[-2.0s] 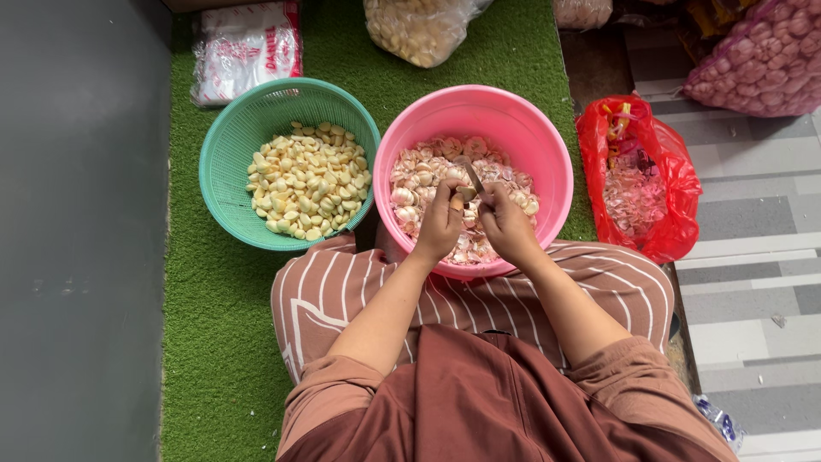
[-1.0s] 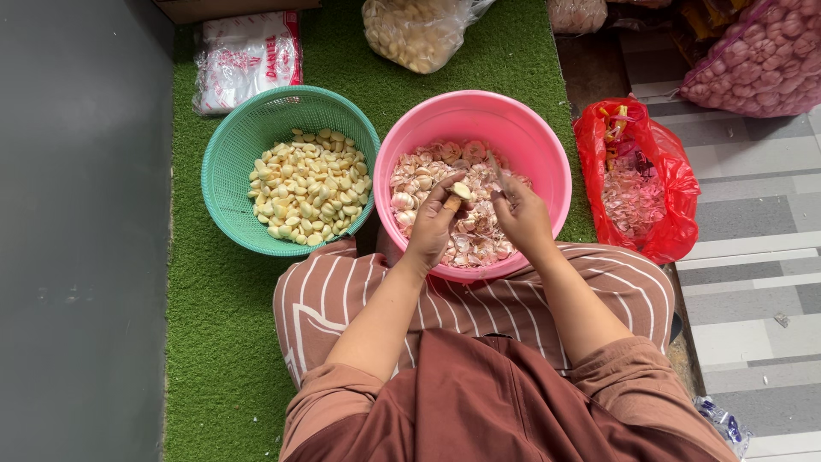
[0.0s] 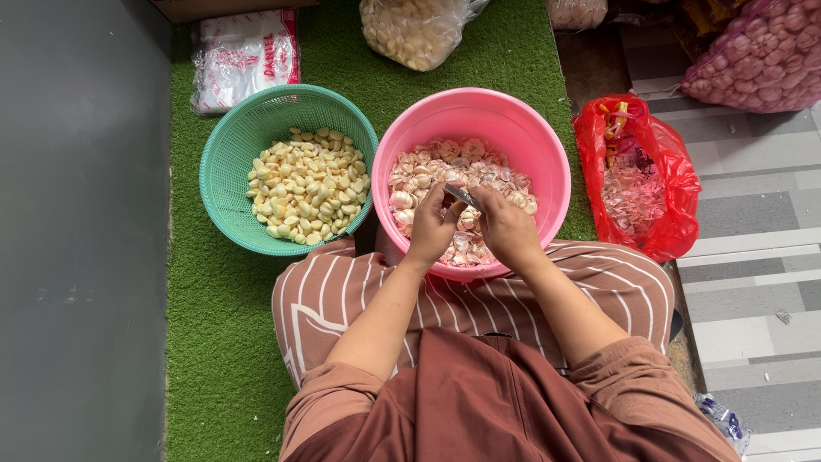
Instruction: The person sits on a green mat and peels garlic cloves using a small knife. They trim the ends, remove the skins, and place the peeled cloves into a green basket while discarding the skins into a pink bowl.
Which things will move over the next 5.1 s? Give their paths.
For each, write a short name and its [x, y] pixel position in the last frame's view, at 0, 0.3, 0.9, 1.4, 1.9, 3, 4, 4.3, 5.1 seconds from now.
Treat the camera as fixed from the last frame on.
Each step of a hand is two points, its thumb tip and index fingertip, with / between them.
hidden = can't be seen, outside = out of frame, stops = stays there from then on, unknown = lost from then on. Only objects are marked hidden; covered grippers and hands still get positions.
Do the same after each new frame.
small knife: [470, 200] [474, 185] [478, 187] [476, 192] [474, 195] [500, 181] [472, 209] stops
left hand: [463, 202]/[462, 185] [467, 201]/[470, 188] [454, 193]/[453, 178] [464, 204]/[459, 190] [468, 205]/[466, 188] [438, 190]/[444, 170] [456, 201]/[449, 191] [457, 202]/[447, 194] [458, 201]/[457, 189]
right hand: [482, 211]/[477, 190] [486, 203]/[485, 186] [486, 205]/[484, 184] [486, 215]/[477, 183] [484, 212]/[480, 187] [499, 197]/[496, 185] [478, 225]/[469, 187] [475, 220]/[470, 192] [481, 220]/[476, 188]

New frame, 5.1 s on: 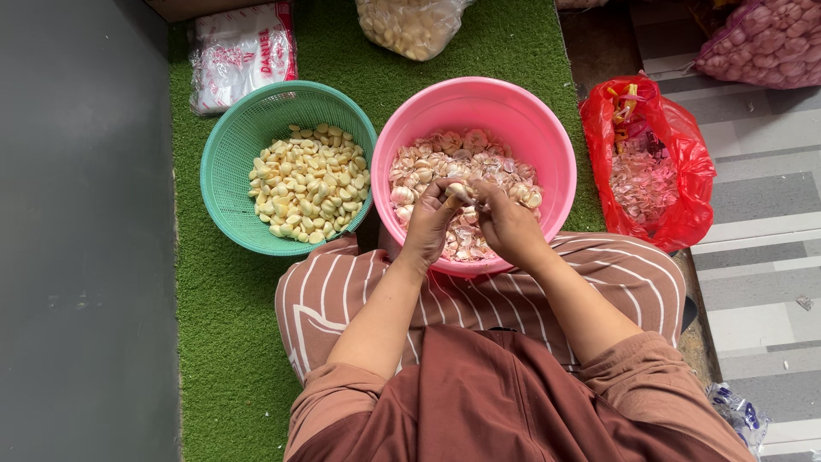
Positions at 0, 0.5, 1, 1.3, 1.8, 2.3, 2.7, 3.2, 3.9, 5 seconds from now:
small knife: [475, 200] [469, 200] [469, 203] [476, 196] [507, 182] [518, 172] [514, 171] [490, 179] [694, 114] [483, 172]
garlic clove: [458, 193] [454, 196] [456, 194] [458, 191] [418, 173] hidden hidden hidden hidden hidden
garlic skin scrap: hidden hidden hidden hidden hidden hidden hidden [475, 195] [650, 134] hidden
left hand: [458, 196]/[458, 183] [463, 200]/[452, 191] [461, 200]/[453, 188] [462, 198]/[459, 184] [419, 177]/[416, 167] [329, 166]/[305, 164] [479, 229]/[485, 215] [477, 211]/[468, 193] [455, 189]/[452, 182] [435, 186]/[434, 180]
right hand: [483, 214]/[477, 181] [479, 214]/[471, 190] [479, 214]/[472, 191] [483, 207]/[478, 191] [504, 193]/[499, 176] [508, 175]/[513, 174] [514, 185]/[512, 157] [480, 200]/[482, 182] [662, 125]/[671, 130] [496, 195]/[495, 190]

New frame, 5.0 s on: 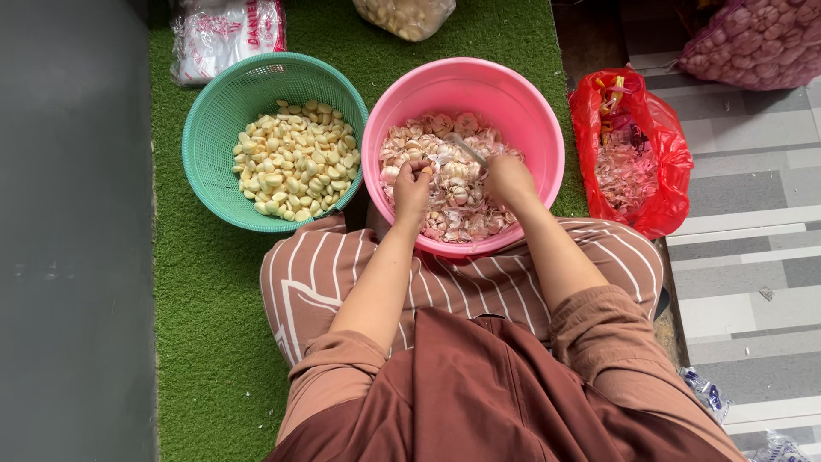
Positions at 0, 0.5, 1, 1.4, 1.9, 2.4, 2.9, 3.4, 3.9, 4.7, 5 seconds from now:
small knife: [477, 157] [679, 100] [712, 112] [598, 91] [477, 141] [472, 143] [465, 160] [481, 144] [498, 143] [481, 159] [465, 165]
garlic bulb: [453, 172] [453, 172] [453, 172] [453, 172] [450, 161] [449, 162] [444, 151] [448, 154] [455, 183] hidden hidden
garlic clove: hidden hidden hidden hidden hidden hidden hidden hidden [476, 146] [468, 158] [454, 160]
left hand: [429, 169]/[428, 163] [458, 195]/[465, 174] [455, 204]/[461, 181] [472, 213]/[463, 186] [453, 163]/[451, 161] [451, 164]/[451, 158] [448, 154]/[450, 156] [440, 155]/[448, 157] [472, 188]/[461, 186] [429, 155]/[466, 152] [448, 164]/[463, 152]
right hand: [490, 180]/[488, 175] [651, 113]/[652, 109] [680, 129]/[695, 114] [581, 117]/[583, 95] [462, 169]/[463, 148] [460, 161]/[455, 148] [451, 175]/[460, 156] [467, 149]/[465, 150] [486, 147]/[475, 143] [469, 173]/[474, 130] [462, 176]/[467, 131]

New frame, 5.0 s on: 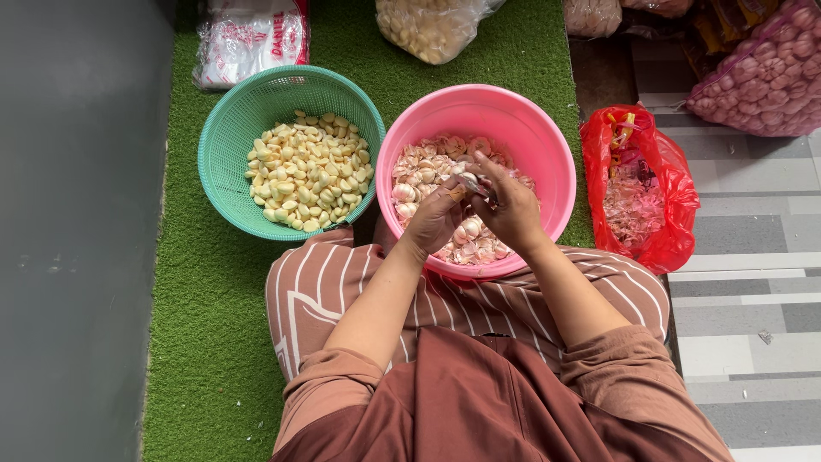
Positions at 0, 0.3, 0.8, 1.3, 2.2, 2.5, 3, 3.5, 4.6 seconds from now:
small knife: [477, 189] [481, 175] [468, 185] [463, 189] [501, 159] [504, 171] [500, 179] [488, 182] [479, 192]
left hand: [460, 186]/[475, 175] [463, 182]/[454, 174] [465, 190]/[460, 184] [463, 198]/[456, 187] [473, 197]/[476, 179] [461, 189]/[466, 167] [462, 191]/[452, 165] [460, 189]/[452, 171] [471, 200]/[456, 182]
right hand: [473, 199]/[482, 155] [488, 190]/[484, 152] [480, 199]/[473, 171] [475, 202]/[471, 178] [503, 179]/[506, 172] [506, 179]/[502, 170] [502, 189]/[497, 169] [491, 198]/[483, 168] [484, 205]/[475, 179]

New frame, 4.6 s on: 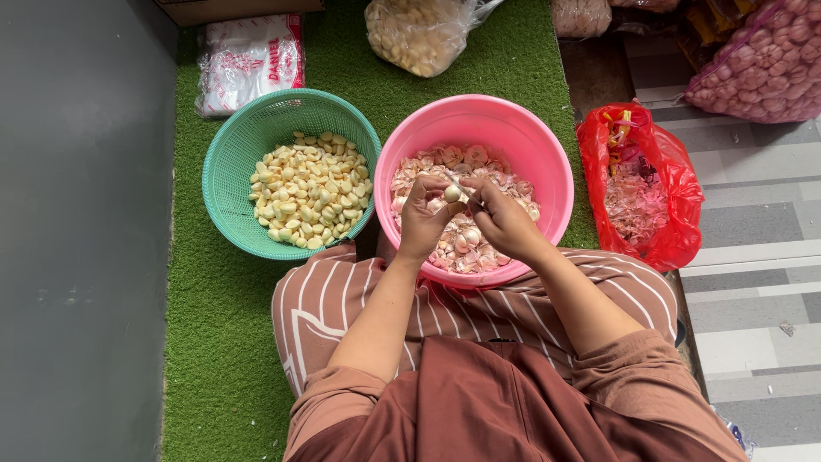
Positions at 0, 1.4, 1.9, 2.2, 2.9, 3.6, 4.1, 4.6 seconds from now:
small knife: [472, 198] [474, 192] [460, 203] [466, 190] [468, 184] [459, 197] [473, 189] [500, 164]
left hand: [464, 206]/[448, 189] [457, 200]/[452, 179] [457, 201]/[450, 181] [456, 202]/[449, 184] [457, 201]/[451, 182] [451, 196]/[448, 177] [449, 198]/[449, 173] [452, 203]/[443, 179]
right hand: [478, 211]/[467, 185] [482, 215]/[474, 170] [474, 220]/[465, 183] [474, 212]/[468, 181] [481, 204]/[475, 184] [470, 212]/[468, 192] [475, 207]/[474, 187] [499, 188]/[497, 169]

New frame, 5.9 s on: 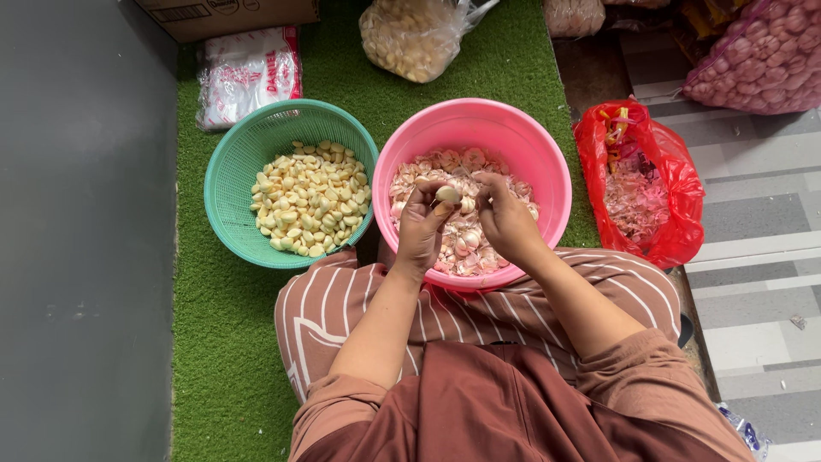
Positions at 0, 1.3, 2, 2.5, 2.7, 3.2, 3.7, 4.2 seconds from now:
small knife: [477, 186] [469, 200] [473, 194] [459, 187] [480, 180] [458, 194] [475, 198] [461, 201]
right hand: [483, 208]/[478, 178] [484, 216]/[474, 181] [481, 215]/[469, 182] [479, 210]/[470, 188] [488, 202]/[480, 168] [473, 208]/[467, 191] [479, 215]/[468, 177] [473, 214]/[466, 191]

